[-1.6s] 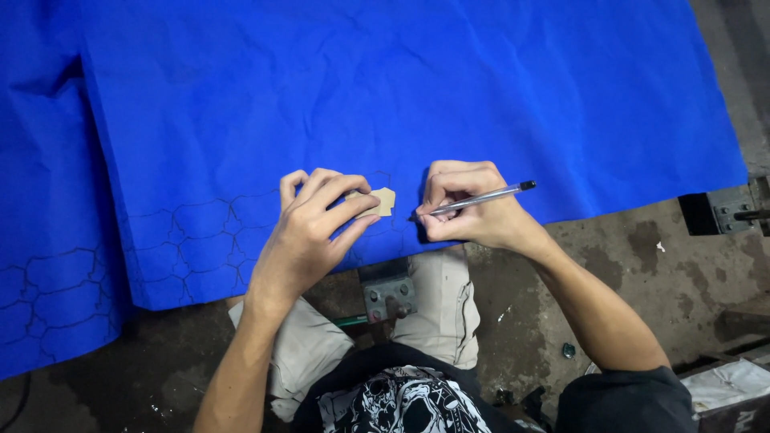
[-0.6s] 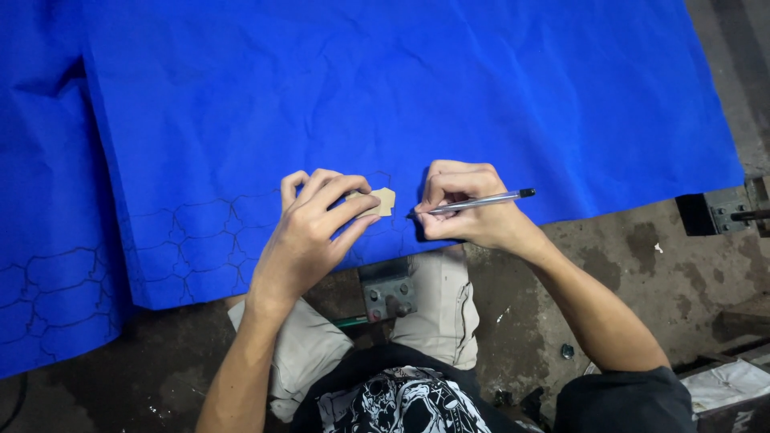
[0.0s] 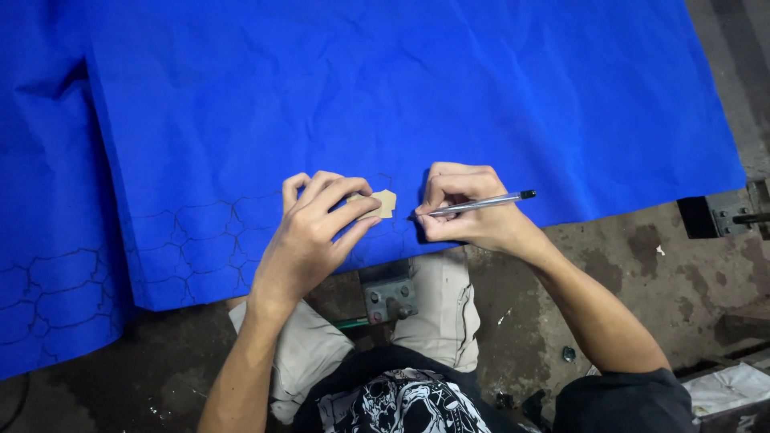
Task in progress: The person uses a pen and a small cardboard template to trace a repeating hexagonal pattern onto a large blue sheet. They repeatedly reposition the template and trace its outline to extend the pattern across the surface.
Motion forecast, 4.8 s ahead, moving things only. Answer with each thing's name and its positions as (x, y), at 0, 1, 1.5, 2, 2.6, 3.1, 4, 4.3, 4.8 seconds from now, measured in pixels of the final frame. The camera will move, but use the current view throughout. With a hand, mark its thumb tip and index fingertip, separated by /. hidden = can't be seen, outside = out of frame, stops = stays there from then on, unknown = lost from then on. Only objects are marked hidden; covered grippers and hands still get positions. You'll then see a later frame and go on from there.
clear ballpoint pen with black end: (474, 204) (474, 207) (512, 174) (495, 192) (509, 179) (520, 175) (494, 191) stops
small tan cardboard template: (374, 206) (374, 207) (402, 210) (427, 209) stops
left hand: (374, 214)/(379, 208) (376, 217)/(381, 206) (401, 221)/(408, 211) (422, 219)/(430, 212) (424, 220)/(431, 213) (425, 224)/(432, 217) (426, 227)/(432, 198) (393, 208)/(409, 201) (411, 216)/(411, 216)
right hand: (409, 216)/(429, 222) (411, 217)/(434, 222) (477, 148)/(457, 145) (447, 202)/(444, 192) (463, 168)/(455, 167) (476, 163)/(467, 155) (444, 201)/(448, 190) (442, 201)/(446, 192) (439, 198)/(437, 192)

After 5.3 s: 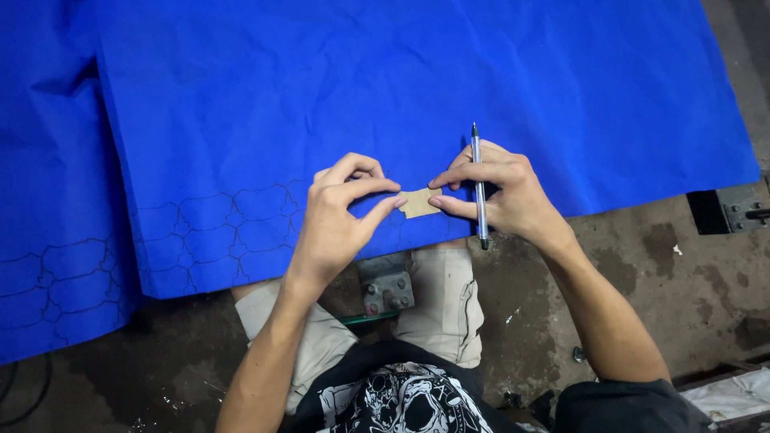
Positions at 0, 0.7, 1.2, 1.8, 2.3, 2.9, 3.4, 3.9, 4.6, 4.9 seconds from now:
clear ballpoint pen with black end: (479, 185) (478, 184) (478, 186) (521, 138) (463, 152) (427, 132) (428, 141) (426, 144) stops
left hand: (402, 199)/(401, 191) (397, 188)/(402, 186) (376, 232)/(416, 216) (378, 235)/(416, 217) (377, 241)/(416, 216) (380, 244)/(416, 215) (399, 236)/(418, 216) (419, 258)/(417, 215) (410, 249)/(419, 216) (410, 249)/(419, 218)
right hand: (428, 199)/(432, 187) (428, 199)/(431, 185) (428, 201)/(431, 186) (502, 103)/(462, 127) (410, 188)/(407, 180) (386, 166)/(404, 178) (385, 175)/(404, 186) (384, 180)/(402, 189) (385, 187)/(403, 192) (386, 187)/(403, 194)

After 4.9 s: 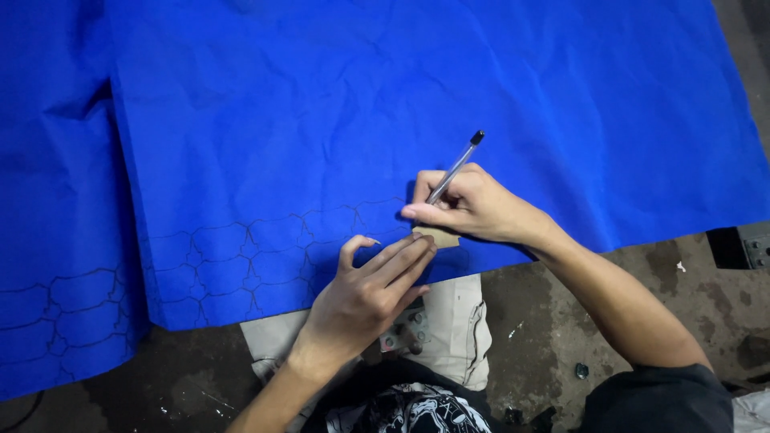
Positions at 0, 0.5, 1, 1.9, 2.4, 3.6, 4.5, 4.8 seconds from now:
right hand: (405, 216)/(421, 223) (405, 206)/(429, 216) (408, 202)/(435, 213) (414, 195)/(436, 207) (404, 217)/(416, 222) (413, 198)/(440, 210) stops

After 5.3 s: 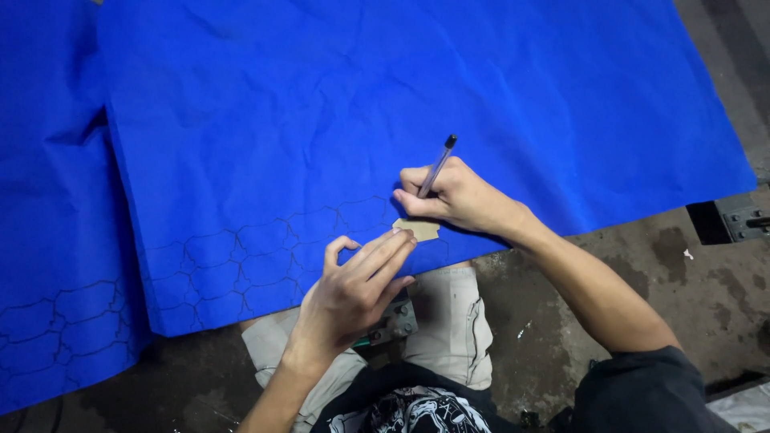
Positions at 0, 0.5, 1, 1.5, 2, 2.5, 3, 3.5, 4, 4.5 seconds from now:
clear ballpoint pen with black end: (433, 174) (431, 177) (450, 159) (487, 220) (502, 208) (475, 170) (464, 178) (465, 172) stops
left hand: (416, 278)/(418, 241) (412, 278)/(416, 241) (411, 278)/(417, 241) (409, 250)/(423, 238) (406, 242)/(425, 233) (419, 242)/(427, 232) stops
right hand: (396, 197)/(421, 209) (394, 199)/(422, 211) (413, 184)/(433, 197) (444, 213)/(439, 209) (450, 193)/(435, 189) (411, 190)/(430, 189) (413, 191)/(440, 202) (415, 190)/(444, 201) (412, 192)/(443, 201) (421, 186)/(451, 196)

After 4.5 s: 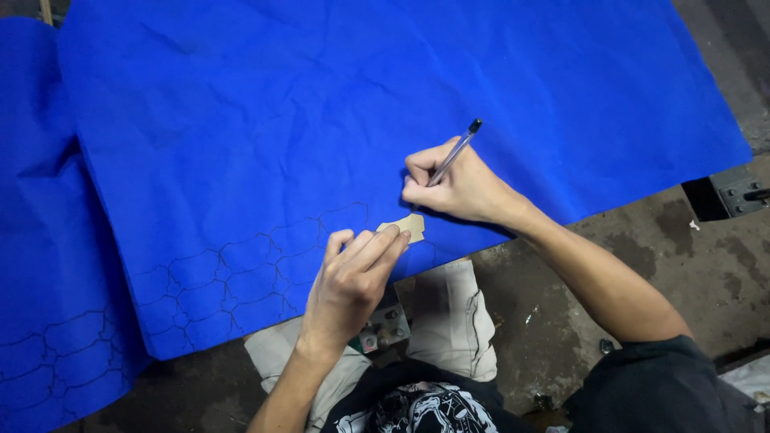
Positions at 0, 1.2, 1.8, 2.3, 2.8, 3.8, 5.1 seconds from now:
clear ballpoint pen with black end: (446, 165) (435, 174) (456, 172) (454, 173) (495, 147) (459, 167) (457, 172)
small tan cardboard template: (402, 230) (404, 232) (405, 231) (405, 232) (368, 229) (335, 236) (376, 224)
left hand: (400, 249)/(407, 234) (405, 250)/(412, 237) (408, 251)/(411, 238) (409, 252)/(412, 238) (374, 246)/(374, 237) (339, 248)/(338, 236) (381, 237)/(384, 226)
right hand: (400, 187)/(432, 195) (390, 196)/(422, 205) (405, 187)/(434, 200) (404, 189)/(435, 200) (438, 137)/(456, 163) (410, 183)/(440, 196) (409, 190)/(441, 202)

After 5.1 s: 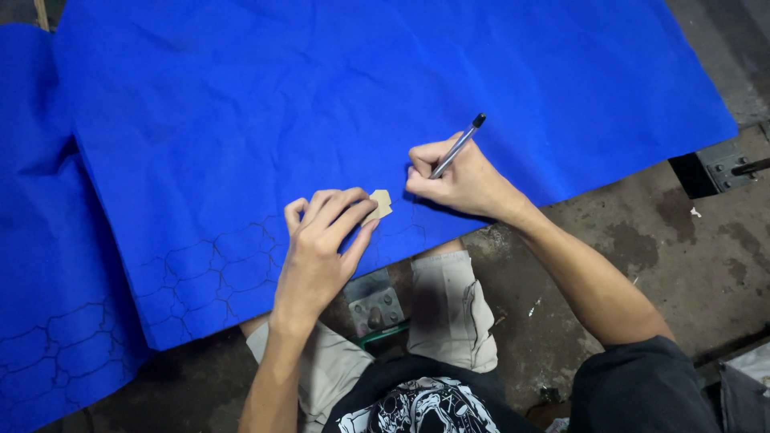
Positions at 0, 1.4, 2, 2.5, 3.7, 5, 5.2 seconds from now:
clear ballpoint pen with black end: (450, 155) (443, 161) (456, 155) (461, 175) (461, 173) (462, 178) (485, 148)
small tan cardboard template: (373, 207) (347, 194) (353, 200) stops
left hand: (378, 220)/(380, 209) (350, 202)/(348, 184) (358, 212)/(354, 186) (353, 210)/(344, 183) (352, 207)/(340, 180) (351, 210)/(340, 185) (355, 214)/(344, 189)
right hand: (405, 175)/(436, 185) (389, 174)/(416, 188) (400, 166)/(429, 184) (406, 191)/(439, 202) (406, 189)/(440, 202) (410, 194)/(443, 203) (435, 153)/(457, 172)

